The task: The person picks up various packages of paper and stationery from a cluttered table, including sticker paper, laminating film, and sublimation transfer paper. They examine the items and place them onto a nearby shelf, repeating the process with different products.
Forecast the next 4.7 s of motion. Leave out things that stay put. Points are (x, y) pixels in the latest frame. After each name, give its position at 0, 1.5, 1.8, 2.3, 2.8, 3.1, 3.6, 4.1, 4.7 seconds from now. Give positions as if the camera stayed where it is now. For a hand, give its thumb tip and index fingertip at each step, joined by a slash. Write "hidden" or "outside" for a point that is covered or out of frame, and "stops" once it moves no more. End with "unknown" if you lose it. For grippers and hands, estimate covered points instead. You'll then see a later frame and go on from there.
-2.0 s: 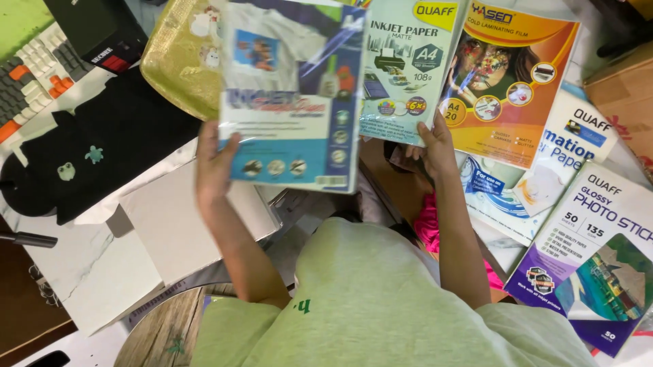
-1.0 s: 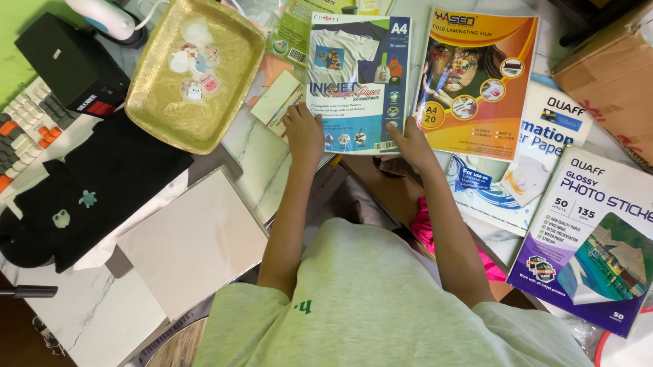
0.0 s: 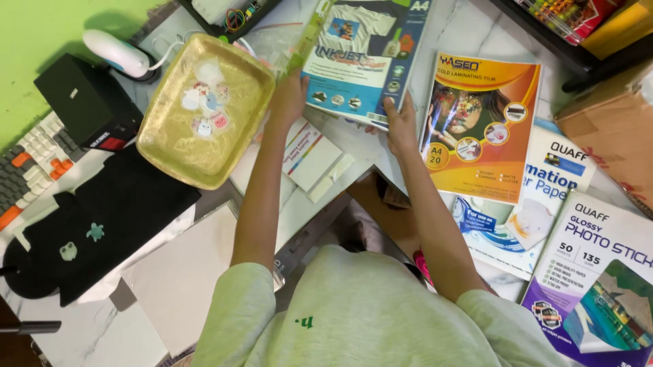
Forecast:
blue inkjet T-shirt transfer paper pack: (363, 55) (360, 65) (365, 76) (359, 99) (356, 96) (357, 65) (359, 53) (371, 67) (500, 197)
lime green paper pack: (309, 43) (345, 122) (350, 137) (341, 163) hidden hidden hidden hidden hidden
left hand: (307, 74)/(304, 68) (309, 119)/(306, 102) (306, 119)/(315, 129) (305, 132)/(311, 126) (303, 146)/(306, 133) (314, 129)/(310, 106) (325, 96)/(316, 76) (330, 115)/(321, 89) (415, 222)/(424, 192)
right hand: (386, 99)/(392, 85) (400, 89)/(394, 89) (397, 105)/(392, 101) (399, 131)/(392, 135) (387, 156)/(381, 140) (391, 133)/(397, 118) (392, 107)/(405, 86) (407, 130)/(416, 115) (499, 276)/(520, 262)

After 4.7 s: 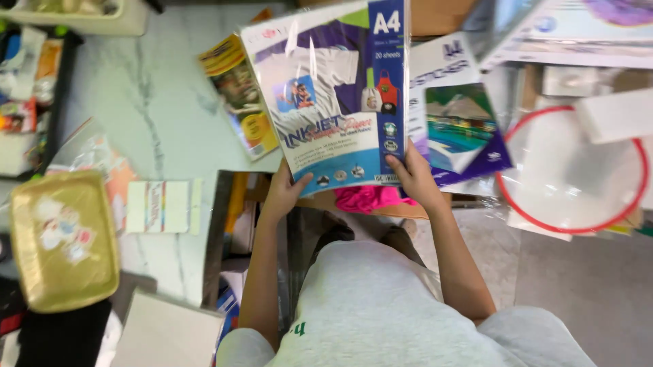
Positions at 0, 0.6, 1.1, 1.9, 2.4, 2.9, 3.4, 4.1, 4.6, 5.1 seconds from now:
blue inkjet T-shirt transfer paper pack: (332, 104) (575, 142) (628, 45) outside outside outside outside stops
purple Quaff glossy photo sticker pack: (454, 112) (454, 112) (454, 112) (454, 112) (454, 112) (454, 112) (462, 100) (455, 94) (479, 106) (448, 120)
left hand: (310, 175)/(298, 148) (493, 190)/(495, 158) (542, 104)/(536, 79) outside (563, 28)/outside (566, 17)/outside (492, 106)/(493, 91) (388, 140)/(376, 125) (340, 161)/(349, 134) (310, 157)/(323, 141)
right hand: (388, 157)/(392, 134) (589, 208)/(589, 195) outside outside outside outside (518, 107)/(533, 79) (504, 114)/(518, 104) (534, 123)/(542, 108) (500, 126)/(506, 115)

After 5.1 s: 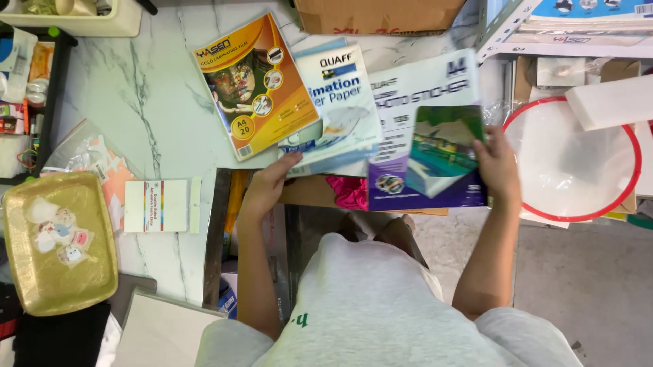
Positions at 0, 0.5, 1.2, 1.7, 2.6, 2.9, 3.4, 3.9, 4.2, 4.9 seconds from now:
Quaff sublimation transfer paper pack: (329, 110) (340, 119) (387, 147) (386, 128) (377, 72) (386, 72) (379, 62) (382, 64) (379, 69) (384, 74)
purple Quaff glossy photo sticker pack: (426, 133) (438, 112) (420, 81) (364, 42) (381, 10) (393, 5) outside outside outside (387, 8)
left hand: (286, 172)/(299, 156) (293, 187)/(309, 172) (355, 216)/(375, 212) (338, 168)/(331, 140) (316, 58)/(282, 22) (319, 51)/(289, 16) (313, 27)/(284, 14) (315, 21)/(311, 4) (314, 36)/(315, 17) (315, 24)/(307, 12)
right hand: (477, 140)/(483, 129) (493, 131)/(498, 116) (440, 138)/(433, 131) (433, 154)/(435, 131) (453, 49)/(483, 15) (463, 36)/(487, 16) (458, 26)/(505, 1) (461, 25)/(504, 1) (455, 34)/(482, 14) (462, 36)/(492, 37)

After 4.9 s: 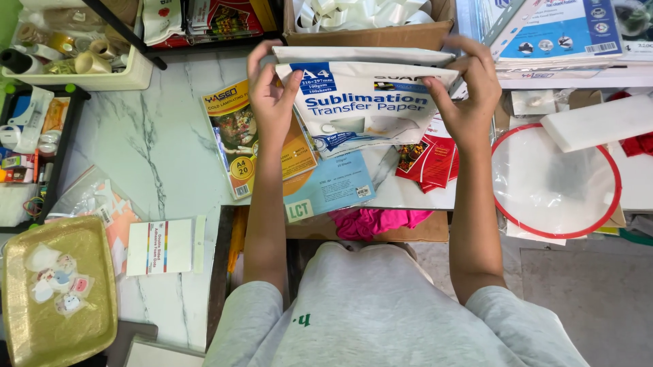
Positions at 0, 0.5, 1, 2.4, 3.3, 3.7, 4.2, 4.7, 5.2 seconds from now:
Quaff sublimation transfer paper pack: (365, 108) (354, 102) (301, 172) (217, 125) (233, 182) (295, 147) (296, 151) (274, 154) (245, 159)
blue and orange LCT photo paper pack: (326, 171) (326, 171) (326, 171) (326, 171) (326, 171) hidden hidden hidden (299, 143)
left hand: (301, 70)/(294, 61) (293, 68)/(278, 47) (258, 129)/(256, 130) (195, 101)/(189, 105) (191, 165)/(210, 171) (266, 120)/(262, 129) (268, 134)/(266, 135) (244, 133)/(242, 134) (203, 147)/(199, 146)
right hand: (427, 73)/(453, 73) (434, 57)/(442, 50) (354, 104)/(366, 104) (267, 83)/(273, 72) (263, 133)/(269, 127) (339, 103)/(345, 101) (333, 110)/(342, 107) (334, 132)/(329, 135) (331, 130)/(332, 129)

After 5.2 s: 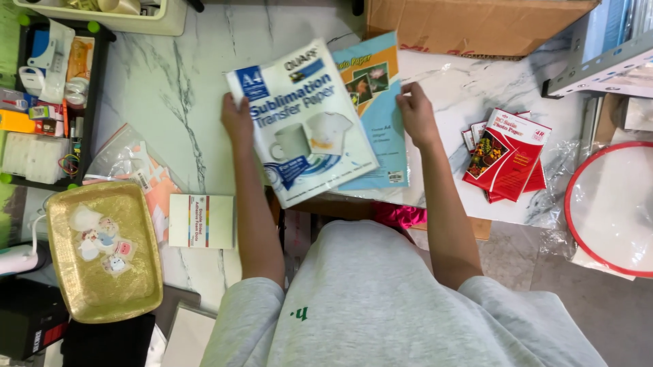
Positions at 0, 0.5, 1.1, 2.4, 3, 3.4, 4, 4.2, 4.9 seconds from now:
Quaff sublimation transfer paper pack: (301, 122) (277, 124) stops
blue and orange LCT photo paper pack: (369, 112) (414, 70) (343, 64) (370, 88) (418, 74) (423, 74) (418, 69) (417, 69) (413, 82)
left hand: (245, 97)/(240, 95) (223, 97)/(199, 92) (302, 97)/(305, 87) (304, 66)/(280, 27) (359, 44)/(345, 22) (360, 26)/(385, 18) (339, 19)/(354, 14) (331, 20)/(345, 13) (334, 34)/(311, 23)
right hand: (398, 94)/(398, 93) (486, 58)/(487, 55) (421, 102)/(425, 90) (456, 42)/(452, 41) (490, 65)/(493, 67) (491, 73)/(494, 73) (483, 74)/(488, 74) (484, 72)/(487, 72) (499, 71)/(529, 69)

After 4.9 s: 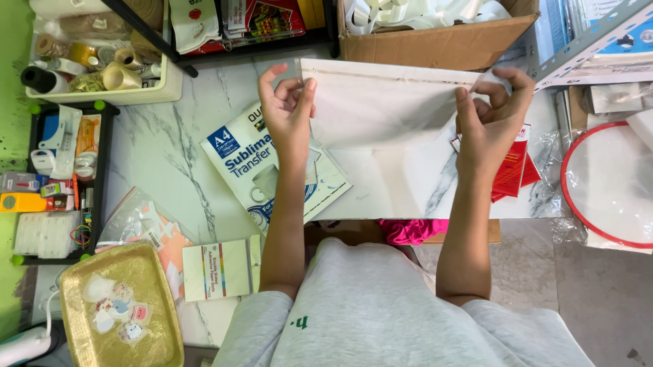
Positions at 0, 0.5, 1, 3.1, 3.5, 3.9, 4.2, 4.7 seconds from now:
blue and orange LCT photo paper pack: (386, 110) (397, 142) (494, 150) outside outside outside outside outside
left hand: (310, 82)/(289, 76) (310, 132)/(308, 133) (406, 205)/(404, 192) outside outside outside outside outside
right hand: (459, 88)/(485, 83) (484, 145)/(490, 145) (568, 206)/(592, 200) outside outside outside outside outside

